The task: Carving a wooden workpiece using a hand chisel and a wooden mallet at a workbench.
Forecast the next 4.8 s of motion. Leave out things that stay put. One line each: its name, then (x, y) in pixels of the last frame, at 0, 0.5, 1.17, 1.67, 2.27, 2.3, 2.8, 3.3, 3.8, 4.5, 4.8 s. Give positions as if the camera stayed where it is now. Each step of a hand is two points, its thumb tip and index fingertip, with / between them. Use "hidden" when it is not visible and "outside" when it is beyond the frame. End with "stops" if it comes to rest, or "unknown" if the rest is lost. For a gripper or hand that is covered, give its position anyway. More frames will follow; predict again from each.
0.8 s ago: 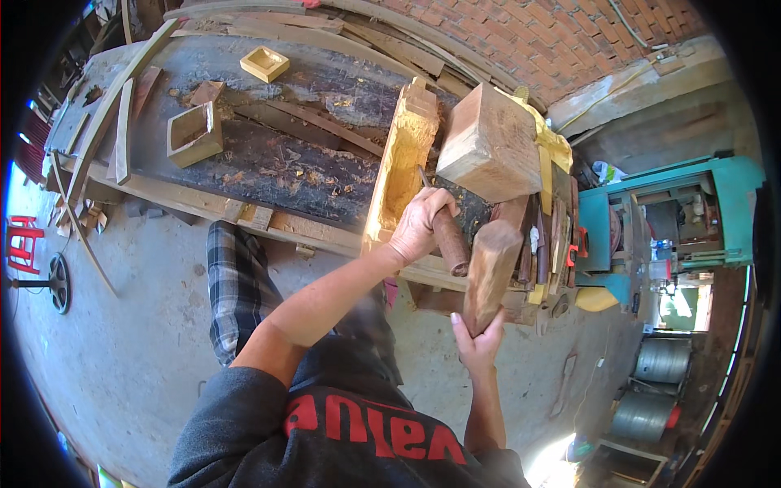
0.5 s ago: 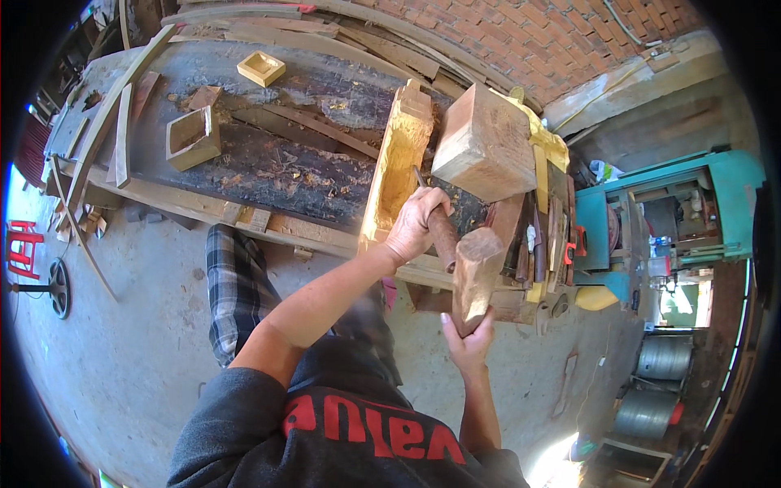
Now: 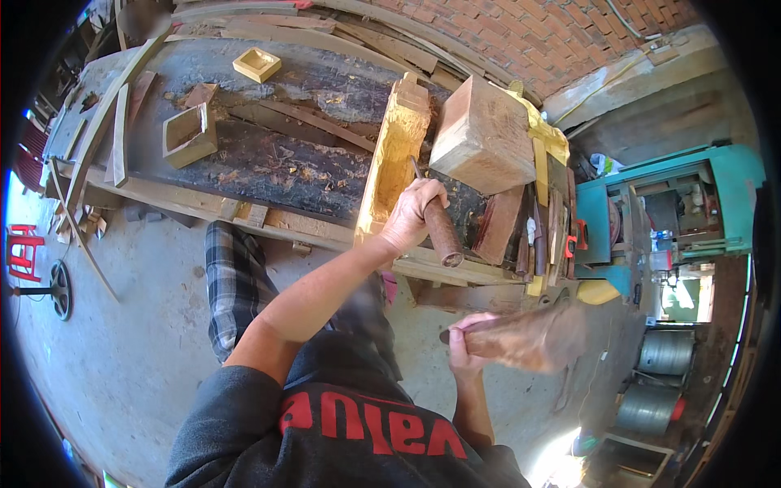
wooden-handled chisel: (434, 216) (438, 225) (427, 208) (426, 204) (424, 196) (423, 194) (425, 197) (407, 93) (416, 88) (420, 88) (423, 95)
wooden club mallet: (512, 339) (493, 289) (473, 277) (472, 274) (475, 278) (456, 264) (493, 280) (459, 278) (470, 242) (576, 89) (525, 86)
long yellow carved wooden workpiece: (393, 162) (393, 162) (393, 162) (393, 162) (393, 162) (393, 162) (393, 162) (383, 181) (394, 168) (407, 150) (407, 150)
left hand: (441, 215)/(440, 201) (450, 220)/(443, 209) (445, 199)/(435, 190) (444, 197)/(431, 186) (438, 199)/(432, 180) (438, 202)/(431, 180) (445, 194)/(431, 182) (431, 108)/(417, 96) (445, 108)/(429, 108) (445, 106)/(432, 106) (444, 112)/(441, 110)
right hand: (441, 329)/(470, 309) (453, 321)/(490, 300) (446, 318)/(477, 300) (437, 315)/(474, 291) (438, 306)/(465, 293) (430, 301)/(458, 287) (445, 320)/(490, 294) (430, 310)/(454, 299) (449, 275)/(469, 255) (580, 132)/(574, 115) (535, 112)/(537, 99)

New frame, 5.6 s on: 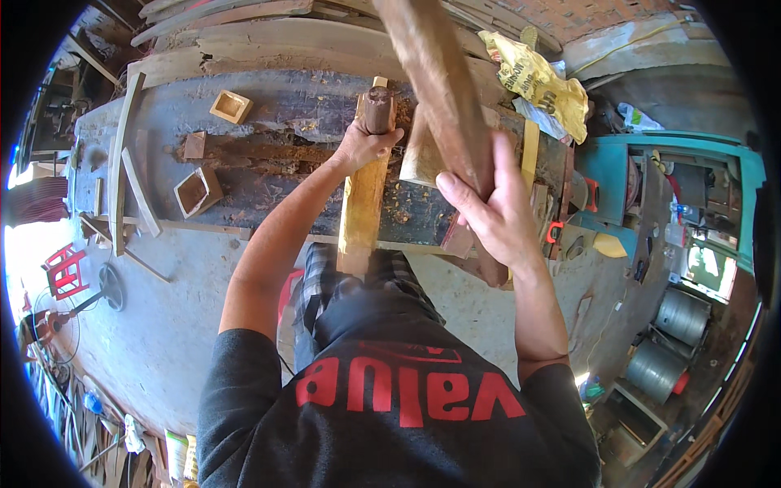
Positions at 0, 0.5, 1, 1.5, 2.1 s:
wooden-handled chisel: (377, 120) (366, 106) (382, 114) (389, 112) (372, 109)
wooden club mallet: (456, 122) (449, 138) (438, 146) (463, 126) (472, 124)
left hand: (400, 134)/(395, 135) (392, 120)/(385, 121) (402, 133)/(410, 125) (409, 133)/(401, 133) (401, 120)/(394, 124)
right hand: (440, 175)/(463, 138) (432, 173)/(455, 144) (429, 187)/(460, 150) (443, 161)/(468, 139) (452, 153)/(473, 129)

